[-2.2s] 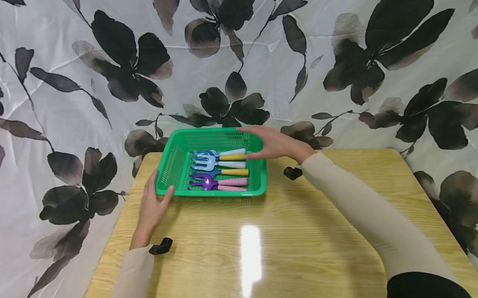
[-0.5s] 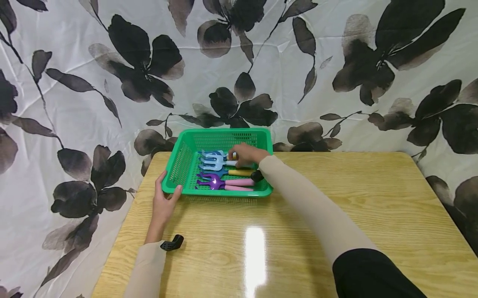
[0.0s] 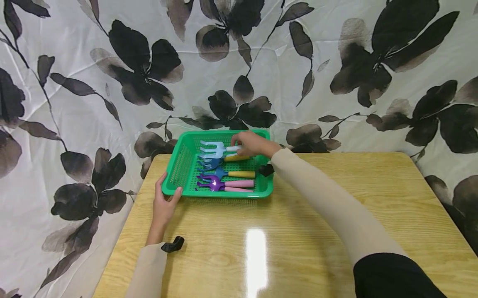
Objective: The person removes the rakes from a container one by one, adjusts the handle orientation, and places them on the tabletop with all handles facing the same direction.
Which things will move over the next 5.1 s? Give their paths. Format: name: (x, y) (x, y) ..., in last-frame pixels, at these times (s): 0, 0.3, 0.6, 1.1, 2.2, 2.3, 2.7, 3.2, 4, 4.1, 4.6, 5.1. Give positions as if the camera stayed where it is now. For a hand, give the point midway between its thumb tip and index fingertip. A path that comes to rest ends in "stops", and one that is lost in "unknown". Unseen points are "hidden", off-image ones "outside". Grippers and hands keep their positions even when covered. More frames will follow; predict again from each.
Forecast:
light blue hand rake: (227, 149) (234, 144) (247, 140) (299, 144) (384, 168) (385, 169) (384, 172) (383, 172) (384, 173) (384, 174) (383, 178) (383, 178)
right hand: (240, 150) (247, 145) (263, 142) (315, 147) (398, 176) (398, 176) (396, 178) (394, 178) (394, 179) (394, 178) (392, 159) (369, 142)

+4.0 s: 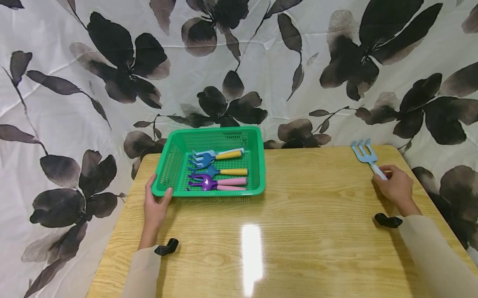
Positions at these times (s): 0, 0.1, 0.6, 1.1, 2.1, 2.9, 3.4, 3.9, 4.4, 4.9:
right hand: (385, 173) (385, 172) (382, 153) (359, 137) (276, 128) (222, 145) (219, 151) (226, 159) stops

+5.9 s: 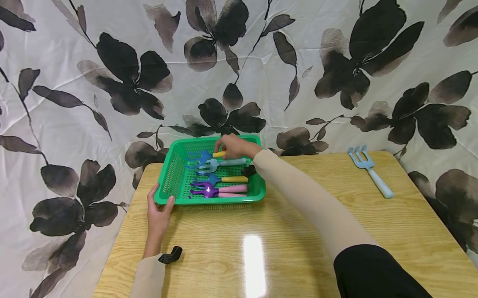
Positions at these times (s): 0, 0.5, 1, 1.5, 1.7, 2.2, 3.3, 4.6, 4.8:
blue rake with yellow handle: (214, 156) (225, 148) (251, 145) (290, 151) (305, 156) (335, 166) (352, 172) (351, 177) (351, 178)
right hand: (224, 157) (238, 148) (267, 145) (305, 153) (320, 159) (349, 170) (362, 178) stops

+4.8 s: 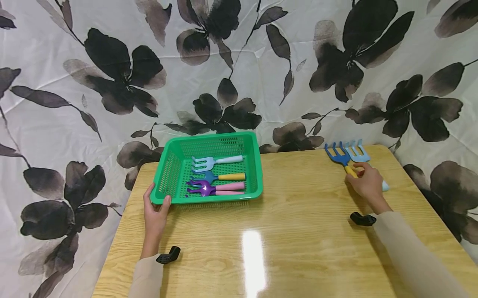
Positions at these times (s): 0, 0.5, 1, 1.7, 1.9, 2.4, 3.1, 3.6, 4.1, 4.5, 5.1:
blue rake with yellow handle: (347, 167) (336, 157) stops
right hand: (357, 170) (355, 152) (339, 133) (297, 133) (284, 134) (247, 136) (222, 153) (227, 160) (232, 163) (232, 163) (227, 155)

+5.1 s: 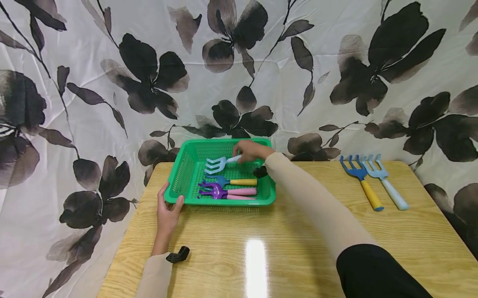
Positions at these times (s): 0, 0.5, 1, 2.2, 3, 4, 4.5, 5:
light blue hand rake: (229, 161) (236, 151) (257, 145) (334, 159) (345, 177) stops
right hand: (241, 160) (251, 152) (275, 148) (348, 167) (356, 185) (351, 186) stops

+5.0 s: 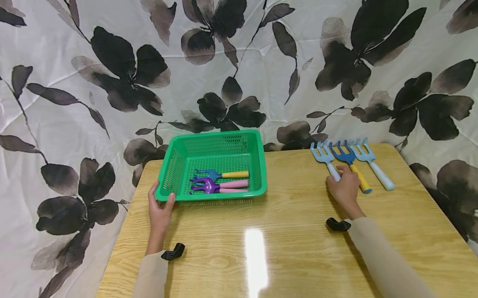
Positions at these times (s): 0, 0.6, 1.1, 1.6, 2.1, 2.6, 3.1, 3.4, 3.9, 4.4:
light blue hand rake: (330, 166) (321, 178) stops
purple rake with pink handle: (220, 185) (220, 185) (220, 185) (220, 185) (220, 185) (220, 185) (219, 185) (219, 185) (216, 176) (222, 163)
right hand: (340, 172) (322, 146) (291, 140) (253, 144) (227, 160) (226, 182) (232, 187) (232, 186) (228, 177) (236, 164)

